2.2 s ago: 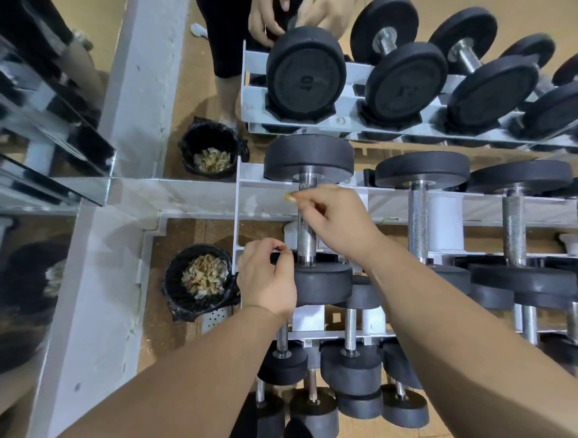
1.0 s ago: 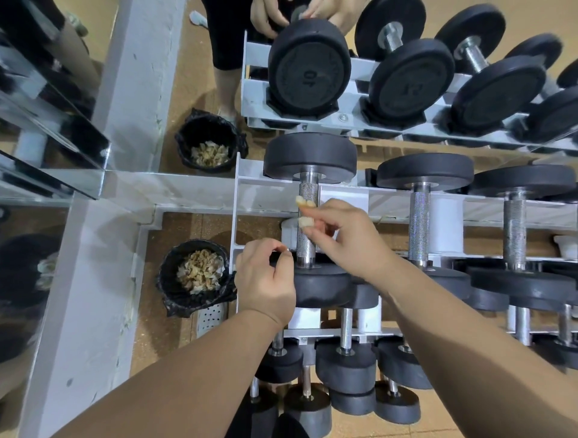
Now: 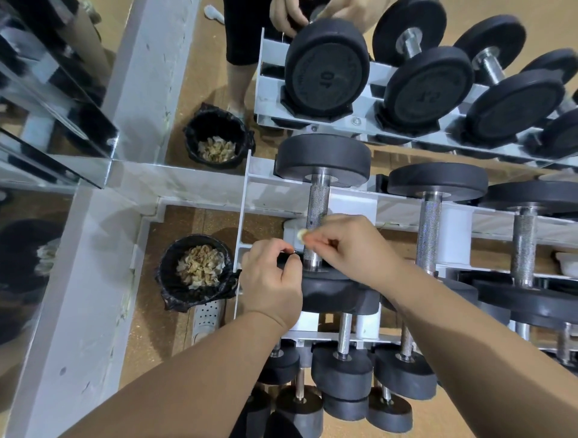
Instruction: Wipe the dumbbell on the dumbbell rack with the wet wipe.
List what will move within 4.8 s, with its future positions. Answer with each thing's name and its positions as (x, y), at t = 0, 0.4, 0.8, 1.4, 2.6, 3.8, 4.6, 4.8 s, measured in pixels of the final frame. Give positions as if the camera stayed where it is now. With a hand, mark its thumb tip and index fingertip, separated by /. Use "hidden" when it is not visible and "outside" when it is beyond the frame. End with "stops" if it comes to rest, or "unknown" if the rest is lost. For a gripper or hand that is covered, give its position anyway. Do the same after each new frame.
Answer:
crumpled yellow-stained wet wipe: (303, 235) (302, 225) (302, 217) hidden (330, 202) (316, 235) (318, 206) (315, 231)
left hand: (291, 254)/(296, 253) (291, 255)/(294, 252) (294, 255)/(293, 248) (298, 275)/(272, 258) (294, 231)/(289, 233) (298, 210)/(307, 233) (301, 212)/(306, 227) (311, 211)/(304, 224)
right hand: (307, 242)/(307, 247) (309, 229)/(316, 234) (304, 222)/(308, 224) (309, 246)/(304, 242) (338, 201)/(335, 203) (311, 243)/(326, 248) (320, 206)/(323, 211) (317, 228)/(321, 233)

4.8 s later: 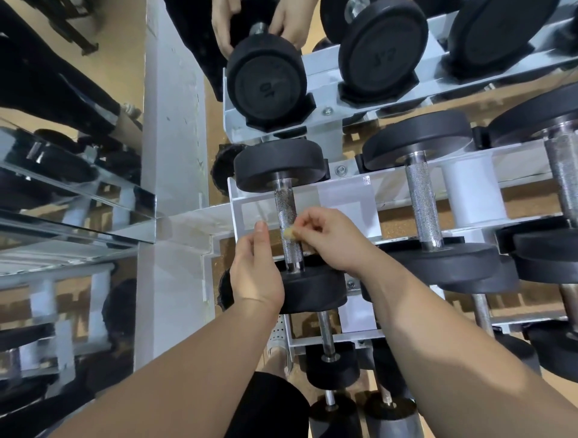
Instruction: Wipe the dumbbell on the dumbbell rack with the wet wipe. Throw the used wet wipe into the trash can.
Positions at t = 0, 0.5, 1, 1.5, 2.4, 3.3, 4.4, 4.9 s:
crumpled yellow-stained wet wipe: (289, 233) (294, 225) (295, 243) (281, 211) hidden (176, 270) hidden hidden
left hand: (256, 219)/(271, 230) (255, 222)/(267, 231) (258, 221)/(273, 233) (259, 223)/(269, 230) (240, 228)/(262, 238) (138, 270)/(157, 277) outside unknown
right hand: (291, 230)/(295, 234) (296, 219)/(299, 224) (294, 238)/(297, 241) (281, 211)/(293, 220) (292, 229)/(294, 232) (183, 274)/(182, 268) outside unknown

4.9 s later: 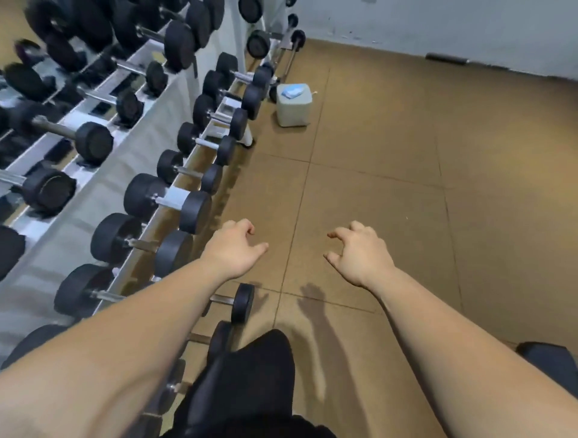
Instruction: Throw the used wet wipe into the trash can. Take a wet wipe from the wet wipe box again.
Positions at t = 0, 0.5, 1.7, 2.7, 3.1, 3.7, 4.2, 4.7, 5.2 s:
blue and white wet wipe pack: (293, 91) (293, 91) (293, 91) (293, 90) (292, 101) stops
left hand: (268, 242)/(253, 229) (309, 119)/(296, 112) (308, 8)/(298, 11) (297, 81)/(291, 85) (294, 93)/(287, 95) (291, 83)/(289, 93) (285, 92)/(285, 91) (291, 94)/(294, 91) (290, 95)/(292, 93)
right hand: (324, 251)/(329, 233) (352, 122)/(359, 113) (332, 7)/(332, 7) (305, 76)/(300, 76) (298, 89)/(293, 89) (297, 91)/(289, 85) (296, 91)/(294, 89) stops

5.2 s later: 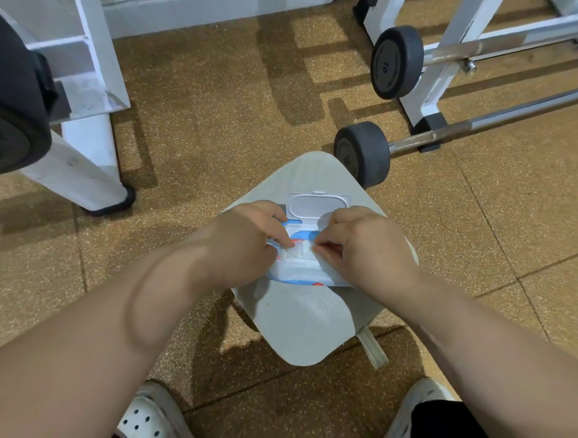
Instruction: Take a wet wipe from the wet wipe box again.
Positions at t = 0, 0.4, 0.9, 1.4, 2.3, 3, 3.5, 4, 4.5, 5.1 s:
blue and white wet wipe pack: (302, 253) (301, 253) (306, 252) (300, 252) (308, 252) (311, 251) (310, 253) (318, 248) (317, 253) (325, 238)
white wet wipe: hidden hidden hidden hidden hidden (322, 240) (325, 232) (333, 223) (345, 223) (404, 177)
left hand: (267, 246)/(294, 247) (269, 248)/(293, 246) (274, 247)/(291, 240) (281, 255)/(288, 242) (288, 247)/(285, 240) (291, 245)/(279, 246) (291, 249)/(285, 239) (300, 245)/(281, 239) (315, 229)/(289, 227) (306, 236)/(305, 243)
right hand: (320, 245)/(322, 250) (327, 278)/(329, 258) (324, 226)/(329, 236) (313, 262)/(316, 250) (324, 223)/(326, 227) (332, 219)/(335, 222) (344, 213)/(326, 214) (353, 201)/(342, 204) (368, 182)/(361, 184) (451, 148)/(441, 152)

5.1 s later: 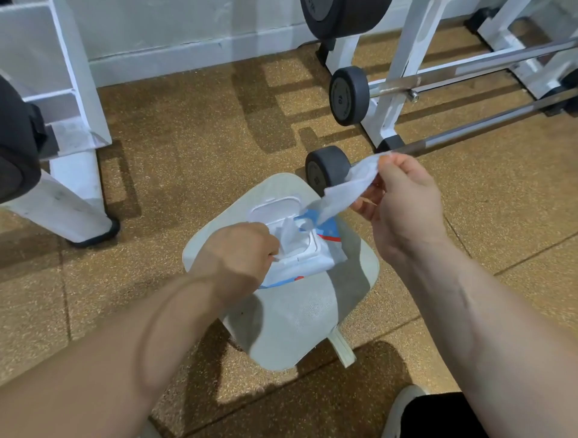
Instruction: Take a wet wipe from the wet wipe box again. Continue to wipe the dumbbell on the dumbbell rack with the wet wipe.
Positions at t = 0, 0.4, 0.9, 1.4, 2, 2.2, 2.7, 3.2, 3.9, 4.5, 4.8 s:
blue and white wet wipe pack: (296, 250) (294, 245) (272, 240) stops
white wet wipe: (348, 188) (338, 146) hidden hidden hidden hidden outside outside outside outside outside
left hand: (272, 246)/(274, 253) (276, 194)/(282, 191) unknown
right hand: (381, 161)/(372, 165) (369, 117)/(364, 122) unknown

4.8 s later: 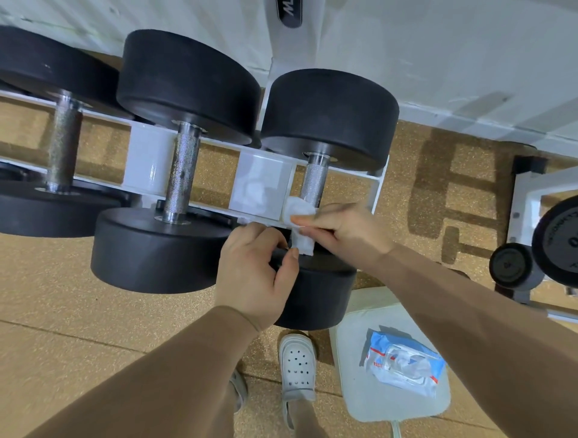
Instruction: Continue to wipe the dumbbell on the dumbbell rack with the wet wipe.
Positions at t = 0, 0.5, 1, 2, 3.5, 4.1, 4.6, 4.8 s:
white wet wipe: (300, 222) (297, 217) (298, 197) (290, 216) (313, 196) (309, 212) (310, 208) (311, 195)
left hand: (290, 247)/(283, 252) (289, 247)/(282, 252) (290, 247)/(273, 253) (287, 249)/(266, 252) (292, 253)/(284, 240) (319, 261)/(300, 238) (317, 260)/(299, 246) (318, 260)/(300, 246)
right hand: (302, 225)/(291, 214) (298, 216)/(291, 205) (297, 192)/(296, 186) (284, 210)/(291, 212) (317, 203)/(316, 184) (312, 209)/(321, 210) (314, 201)/(324, 205) (316, 196)/(324, 200)

